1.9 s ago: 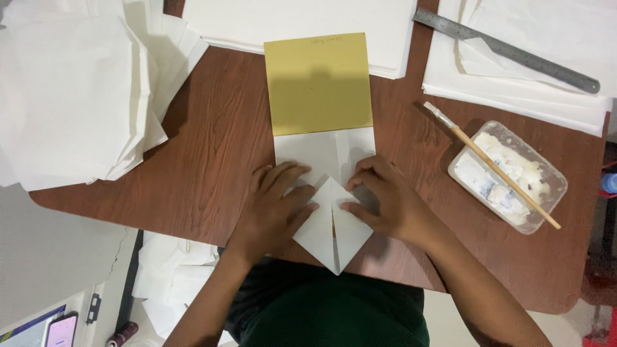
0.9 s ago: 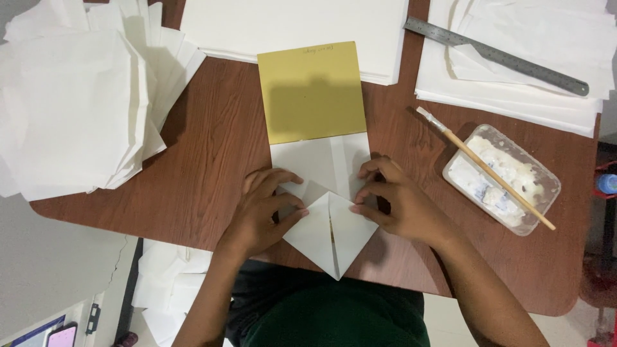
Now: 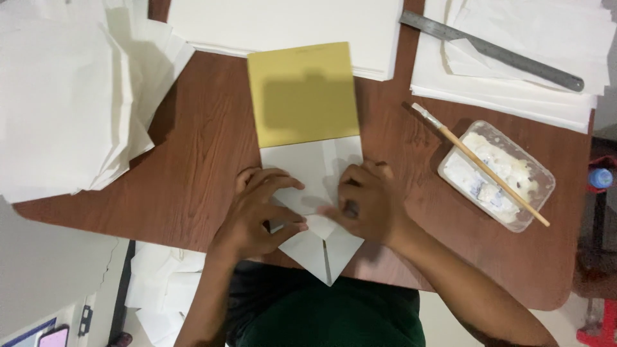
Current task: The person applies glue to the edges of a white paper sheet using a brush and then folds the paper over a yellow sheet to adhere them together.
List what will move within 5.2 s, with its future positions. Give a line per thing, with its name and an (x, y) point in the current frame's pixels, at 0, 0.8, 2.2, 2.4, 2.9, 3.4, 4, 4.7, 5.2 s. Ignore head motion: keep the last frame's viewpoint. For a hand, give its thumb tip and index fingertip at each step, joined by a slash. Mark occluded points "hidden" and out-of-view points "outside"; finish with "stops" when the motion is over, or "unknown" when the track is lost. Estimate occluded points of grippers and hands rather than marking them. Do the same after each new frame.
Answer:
left hand: (304, 218)/(301, 223) (308, 229)/(310, 226) (296, 217)/(313, 192) (302, 212)/(311, 188) (315, 278)/(306, 249) (306, 270)/(309, 268) (307, 273)/(306, 274) (313, 263)/(307, 258) (315, 247)/(311, 249)
right hand: (322, 204)/(347, 211) (325, 216)/(337, 205) (332, 203)/(325, 196) (334, 194)/(329, 186) (350, 275)/(345, 254) (338, 285)/(332, 275) (336, 273)/(338, 273) (341, 257)/(341, 254) (333, 250)/(335, 245)

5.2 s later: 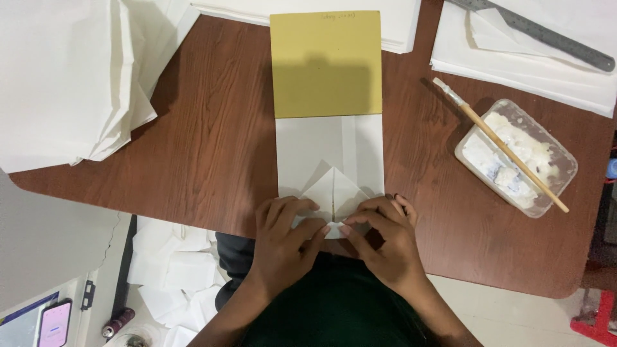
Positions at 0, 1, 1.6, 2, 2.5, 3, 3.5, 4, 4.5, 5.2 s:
white folded paper bag with yellow card insert: (330, 137) (329, 138) (333, 134) (333, 140) (333, 142) (335, 137) (334, 141) (317, 136) stops
wooden glue brush: (500, 145) (500, 145) (500, 145) (500, 145) (500, 145) (500, 145) (500, 145) (600, 146) outside (592, 199)
clear plastic glue tub: (516, 158) (516, 158) (516, 158) (516, 158) (516, 158) (516, 158) (516, 158) (516, 158) (498, 153) (463, 162)
left hand: (325, 224)/(321, 226) (328, 213)/(308, 210) (322, 214)/(310, 209) (328, 242)/(321, 190) (323, 229)/(318, 195) (322, 197)/(342, 169) (331, 203)/(345, 172) (437, 173)/(461, 132) (452, 193)/(502, 100) (426, 200)/(458, 108)
right hand: (344, 228)/(346, 223) (340, 213)/(351, 213) (355, 226)/(355, 207) (338, 243)/(344, 210) (339, 259)/(344, 210) (343, 210)/(342, 181) (507, 162)/(525, 140) outside/(610, 113) outside (584, 166)/(553, 162)

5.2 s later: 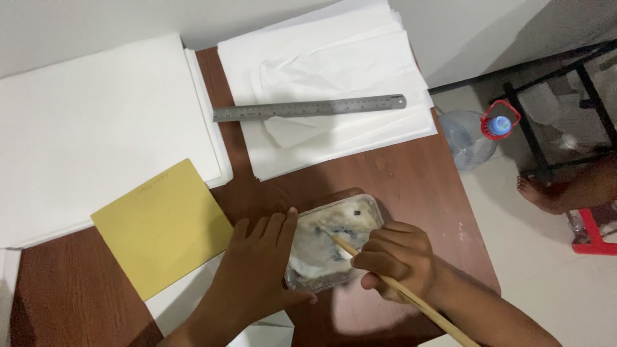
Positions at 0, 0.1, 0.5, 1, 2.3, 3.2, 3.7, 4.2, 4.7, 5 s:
wooden glue brush: (403, 291) (395, 290) (422, 276) (423, 184) (416, 269) (422, 245) (427, 218) (409, 280) (434, 247) (439, 271)
right hand: (365, 284)/(361, 264) (357, 283)/(356, 264) (384, 268)/(371, 261) (389, 201)/(371, 214) (364, 264)/(352, 263) (371, 249)/(356, 253) (376, 234)/(370, 251) (382, 274)/(373, 271) (389, 248)/(391, 256) (404, 263)/(401, 258)

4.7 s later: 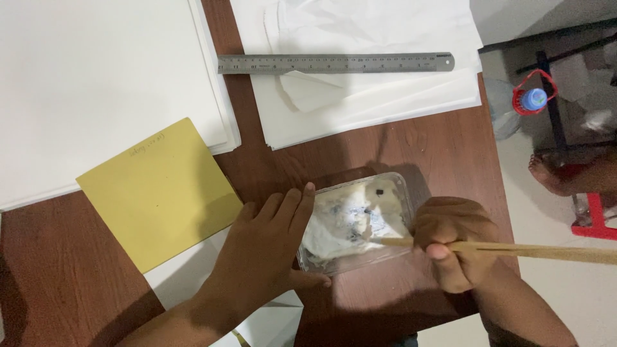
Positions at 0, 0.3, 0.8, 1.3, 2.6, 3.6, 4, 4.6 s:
white folded paper bag with yellow card insert: (191, 266) (191, 266) (191, 266) (191, 266) (210, 297) (217, 294) stops
wooden glue brush: (487, 249) (489, 276) (495, 278) (520, 210) outside outside (313, 344) outside
left hand: (325, 283)/(308, 186) (324, 284)/(308, 186) (329, 286)/(309, 187) (315, 283)/(300, 196) (222, 306)/(203, 305) (225, 300)/(206, 298) stops
right hand: (433, 247)/(427, 250) (450, 266)/(438, 254) (454, 266)/(435, 248) (500, 205)/(473, 218) outside outside outside/(303, 333) outside

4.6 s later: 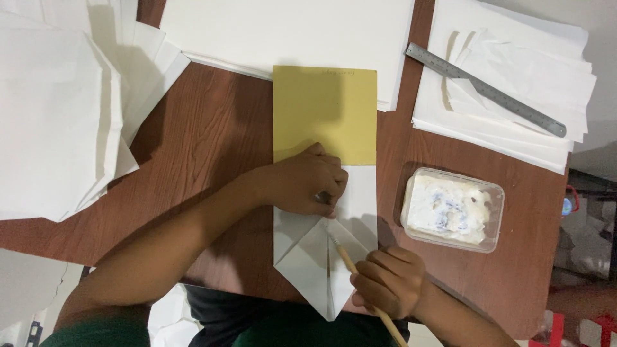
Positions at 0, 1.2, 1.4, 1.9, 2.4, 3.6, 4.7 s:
wooden glue brush: (374, 304) (417, 306) (383, 303) (453, 240) (407, 299) (464, 263) (486, 248)
right hand: (348, 298)/(356, 281) (360, 288)/(360, 285) (361, 289)/(362, 282) (392, 235)/(382, 235) (379, 289)/(374, 274) (397, 251)/(389, 255) (408, 252)/(395, 252)

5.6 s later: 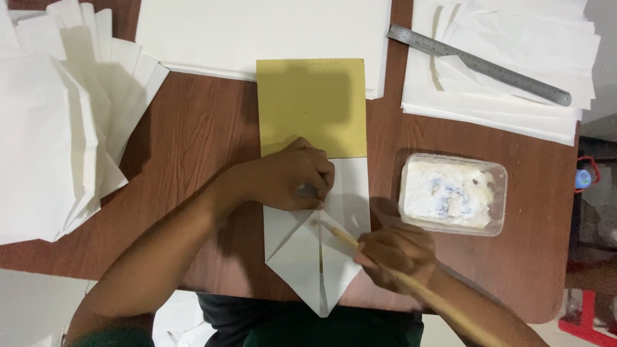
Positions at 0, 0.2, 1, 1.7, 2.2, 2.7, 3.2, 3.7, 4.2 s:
white folded paper bag with yellow card insert: (315, 212) (315, 212) (315, 212) (323, 199) stops
wooden glue brush: (424, 293) (378, 306) (380, 300) (478, 229) (476, 252) (501, 220) (479, 194) (467, 181) (473, 189)
left hand: (322, 212)/(309, 209) (321, 210)/(310, 209) (321, 210)/(310, 210) (337, 175)/(336, 180) (395, 209)/(391, 213) (447, 190)/(463, 198) (438, 148)/(447, 157) (429, 152)/(449, 157) (360, 180)/(361, 179)
right hand: (353, 254)/(362, 252) (346, 282)/(360, 280) (344, 287)/(354, 274) (423, 212)/(418, 207) (462, 251)/(449, 239) (504, 252)/(514, 251) (518, 253)/(523, 253) (516, 237)/(517, 249) (432, 292)/(434, 294)

